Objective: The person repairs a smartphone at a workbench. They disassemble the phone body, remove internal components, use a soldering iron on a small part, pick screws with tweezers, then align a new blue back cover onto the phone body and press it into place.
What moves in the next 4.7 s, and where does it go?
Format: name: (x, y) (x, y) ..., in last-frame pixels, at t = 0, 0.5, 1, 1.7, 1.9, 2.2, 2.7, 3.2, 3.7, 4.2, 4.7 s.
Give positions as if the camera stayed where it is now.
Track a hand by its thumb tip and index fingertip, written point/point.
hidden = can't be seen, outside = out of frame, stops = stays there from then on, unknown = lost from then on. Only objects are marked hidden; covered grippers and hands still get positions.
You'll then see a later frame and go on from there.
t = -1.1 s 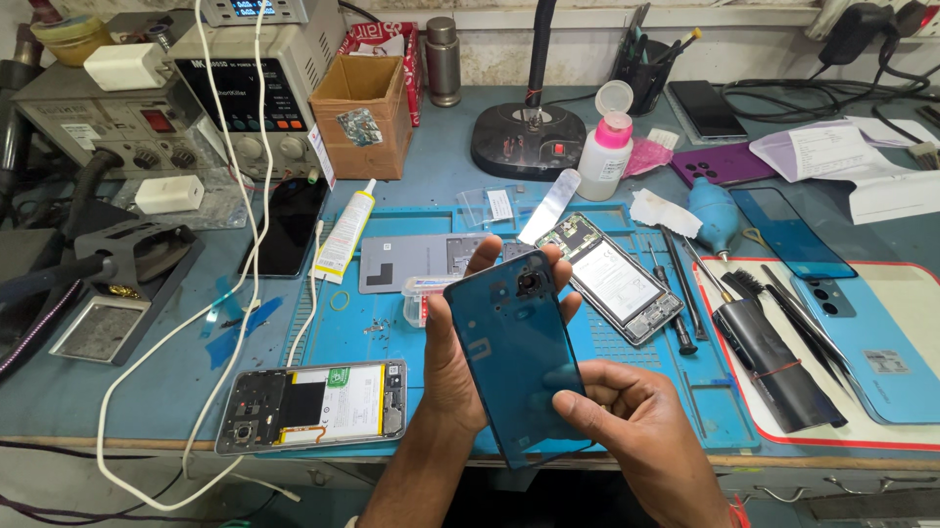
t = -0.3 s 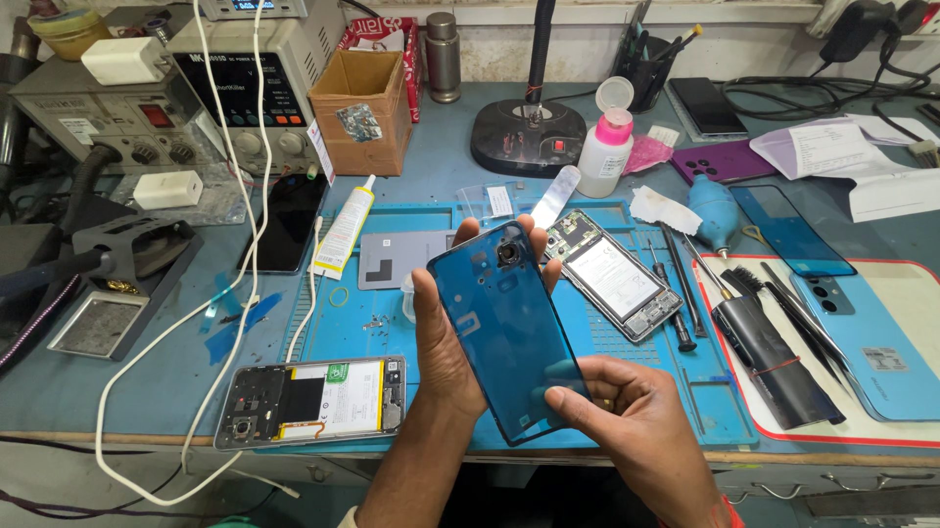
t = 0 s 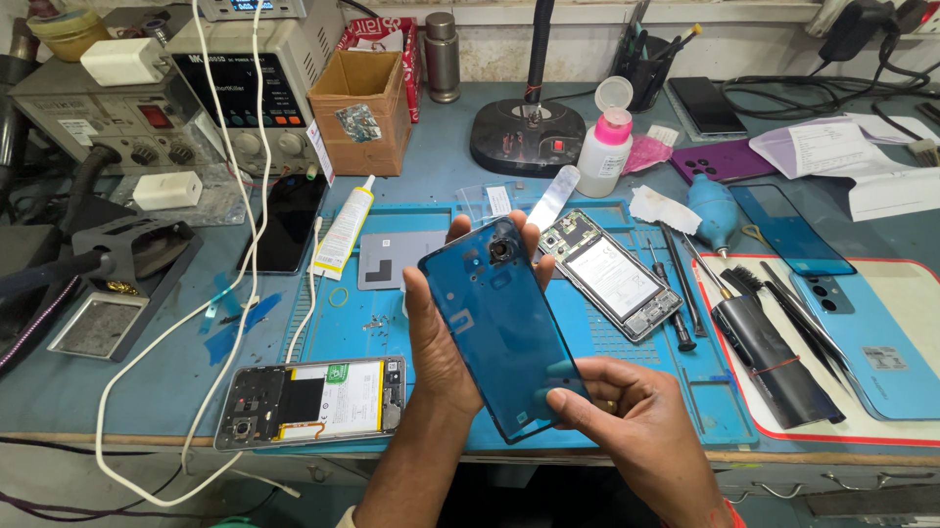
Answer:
dark blue phone back cover: (502, 330) (476, 324) (465, 319) (464, 325) (472, 328) (473, 329) (494, 336) (495, 336) (473, 323) (489, 342) (534, 401)
left hand: (402, 273)/(466, 224) (362, 275)/(427, 222) (344, 274)/(410, 220) (343, 268)/(409, 219) (354, 267)/(419, 222) (362, 268)/(422, 224) (392, 261)/(459, 227) (393, 262)/(459, 227) (368, 258)/(430, 224) (397, 261)/(467, 234) (462, 290)/(577, 297)
right hand: (558, 398)/(548, 374) (570, 401)/(566, 371) (569, 398)/(565, 366) (583, 350)/(543, 369) (566, 346)/(532, 367) (561, 354)/(535, 369) (560, 316)/(533, 336) (551, 339)/(537, 361) (564, 387)/(555, 406) (603, 354)/(595, 320) (592, 293)/(563, 288)

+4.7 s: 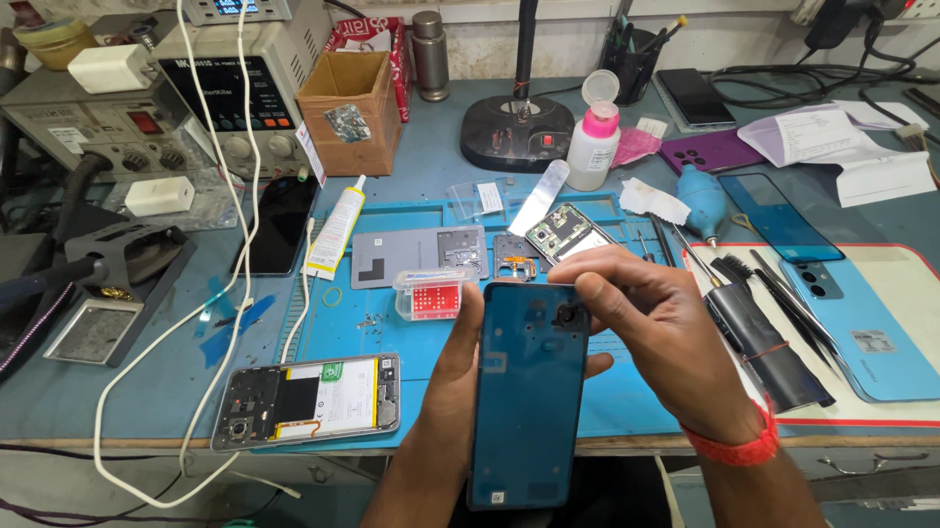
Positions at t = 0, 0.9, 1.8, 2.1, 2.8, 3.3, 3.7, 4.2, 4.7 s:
dark blue phone back cover: (529, 395) (532, 411) (528, 406) (527, 391) (499, 395) (509, 398) (533, 370) (538, 361) (540, 385)
left hand: (454, 287)/(569, 291) (478, 298)/(575, 316) (471, 305)/(539, 321) (526, 326)/(525, 323) (461, 291)/(470, 310) (468, 296)/(470, 318) (535, 346)/(526, 305) (537, 365)/(530, 318) (543, 369)/(545, 341)
right hand: (583, 286)/(554, 282) (553, 287)/(541, 304) (549, 324)/(540, 316) (542, 329)/(541, 325) (595, 295)/(577, 287) (550, 322)/(532, 302) (587, 316)/(568, 287) (602, 315)/(584, 286) (558, 338)/(561, 253)

